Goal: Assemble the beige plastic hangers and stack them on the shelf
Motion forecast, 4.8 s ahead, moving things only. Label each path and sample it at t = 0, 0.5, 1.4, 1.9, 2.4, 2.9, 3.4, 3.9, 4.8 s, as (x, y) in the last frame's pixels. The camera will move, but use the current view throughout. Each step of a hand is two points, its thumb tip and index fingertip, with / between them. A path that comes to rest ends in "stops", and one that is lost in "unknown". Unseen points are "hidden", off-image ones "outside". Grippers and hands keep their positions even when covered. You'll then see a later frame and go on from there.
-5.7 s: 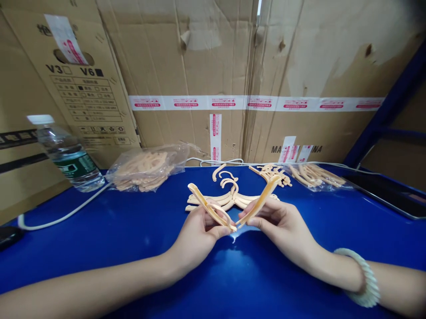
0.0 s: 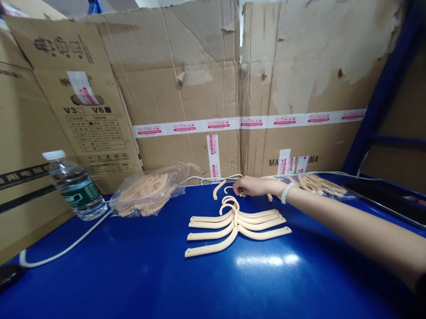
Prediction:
beige plastic hanger hook: (228, 188) (231, 181) (257, 187) (269, 192) (249, 224) (250, 226) (250, 228) (251, 230) (250, 239)
beige plastic hanger arm: (218, 188) (218, 188) (222, 184) (220, 187) (201, 245) (204, 259) (205, 268) (208, 267) (216, 241)
right hand: (246, 192)/(239, 198) (236, 185)/(236, 185) (264, 203)/(262, 202) (263, 215)/(263, 207) (240, 251)/(239, 249) (246, 256)/(244, 256) (248, 259)/(245, 260) (246, 259)/(249, 259) (241, 271)/(244, 272)

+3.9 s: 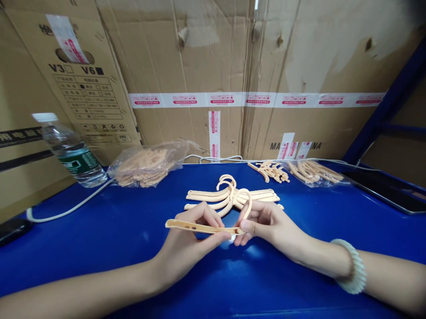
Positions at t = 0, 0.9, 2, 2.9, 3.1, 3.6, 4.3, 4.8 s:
beige plastic hanger hook: (245, 200) (243, 208) (220, 195) (214, 206) (214, 210) (219, 224) (226, 213) (231, 206)
beige plastic hanger arm: (201, 229) (211, 209) (201, 201) (201, 201) (201, 203) (206, 209) (206, 210) (205, 213)
beige plastic hanger arm: hidden hidden (258, 169) (241, 189) (251, 193) (251, 201) (260, 206) (259, 205)
left hand: (229, 230)/(215, 232) (235, 232)/(225, 217) (227, 220)/(216, 211) (232, 224)/(220, 213) (233, 226)/(221, 216) (237, 238)/(230, 227) (236, 238)/(230, 230) (235, 239)/(225, 229)
right hand: (238, 224)/(241, 225) (232, 233)/(235, 235) (270, 164)/(266, 163) (244, 214)/(243, 183) (242, 219)/(240, 185) (237, 228)/(236, 212) (239, 235)/(243, 227) (237, 234)/(244, 227)

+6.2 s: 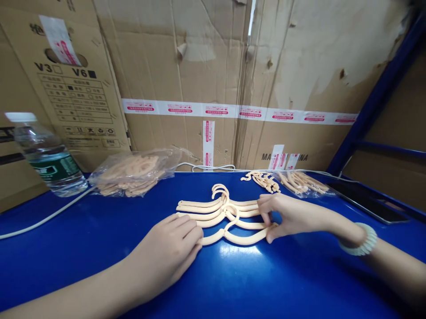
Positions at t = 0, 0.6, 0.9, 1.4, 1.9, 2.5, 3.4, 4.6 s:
beige folding plastic hanger: (225, 214) (225, 214) (224, 212) (213, 191) stops
beige plastic hanger hook: (233, 214) (220, 204) (219, 201) (210, 183) stops
beige plastic hanger arm: (208, 239) (211, 230) (211, 227) (204, 200) stops
beige plastic hanger arm: (249, 239) (250, 231) (233, 225) (232, 199) stops
stack of beige plastic hangers: (224, 205) (224, 205) (224, 204) (214, 185) stops
left hand: (199, 241)/(198, 249) (203, 234)/(206, 233) (218, 239)/(220, 205) (209, 203)/(209, 186) (208, 204)/(210, 186) (208, 205)/(209, 186) (204, 201)/(208, 186) (205, 202)/(205, 187)
right hand: (265, 243)/(271, 230) (260, 221)/(254, 206) (235, 228)/(232, 198) (238, 181)/(228, 172) (257, 178)/(244, 175) (255, 183)/(254, 188) (259, 184)/(253, 191) (288, 167)/(279, 169)

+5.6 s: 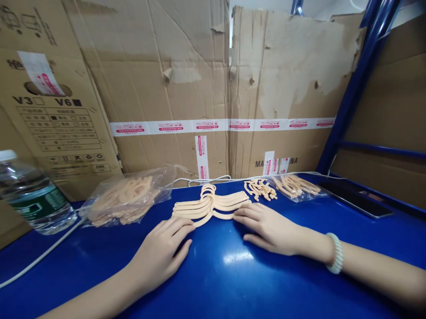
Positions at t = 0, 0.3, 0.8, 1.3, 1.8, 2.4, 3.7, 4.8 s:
beige plastic hanger hook: (209, 198) (206, 192) (206, 192) (206, 192) (200, 203) (195, 186) (208, 204) (206, 185)
beige plastic hanger arm: (198, 222) (196, 214) (196, 214) (196, 214) (194, 230) (192, 220) (192, 225) (193, 227)
beige plastic hanger arm: (228, 216) (228, 206) (228, 206) (228, 206) (225, 211) (227, 197) (233, 216) (234, 214)
small beige plastic clip hook: hidden hidden hidden hidden (249, 199) (254, 187) (258, 196) (264, 189)
left hand: (188, 238)/(197, 230) (190, 240)/(197, 222) (186, 236)/(196, 218) (187, 234)/(197, 216) (187, 231)/(199, 228) (186, 225)/(197, 216) (186, 228)/(197, 222) (188, 230)/(199, 223)
right hand: (246, 234)/(233, 218) (239, 235)/(228, 211) (255, 205)/(244, 197) (263, 199)/(252, 198) (258, 209)/(253, 211) (266, 186)/(260, 188) (251, 205)/(250, 212) (251, 203)/(257, 207)

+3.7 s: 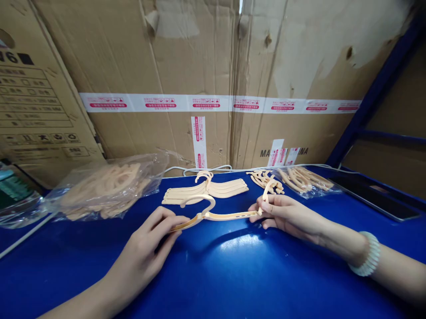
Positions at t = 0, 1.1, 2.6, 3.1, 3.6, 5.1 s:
beige folding plastic hanger: (207, 194) (207, 194) (207, 194) (207, 194) (207, 194) (218, 192)
beige plastic hanger hook: (204, 199) (203, 177) (210, 207) stops
beige plastic hanger arm: (184, 225) (185, 227) (183, 240) stops
beige plastic hanger arm: (234, 215) (235, 213) (245, 231) stops
stack of beige plastic hangers: (207, 187) (207, 187) (207, 187) (207, 187) (207, 187) (217, 183)
small beige plastic clip hook: (266, 192) (275, 186) (282, 230) (284, 231) (284, 231) (281, 229)
right hand: (257, 204)/(254, 211) (258, 202)/(264, 206) (291, 231)/(288, 225) (293, 233)/(287, 224) (293, 233)/(288, 225) (289, 225)/(289, 223)

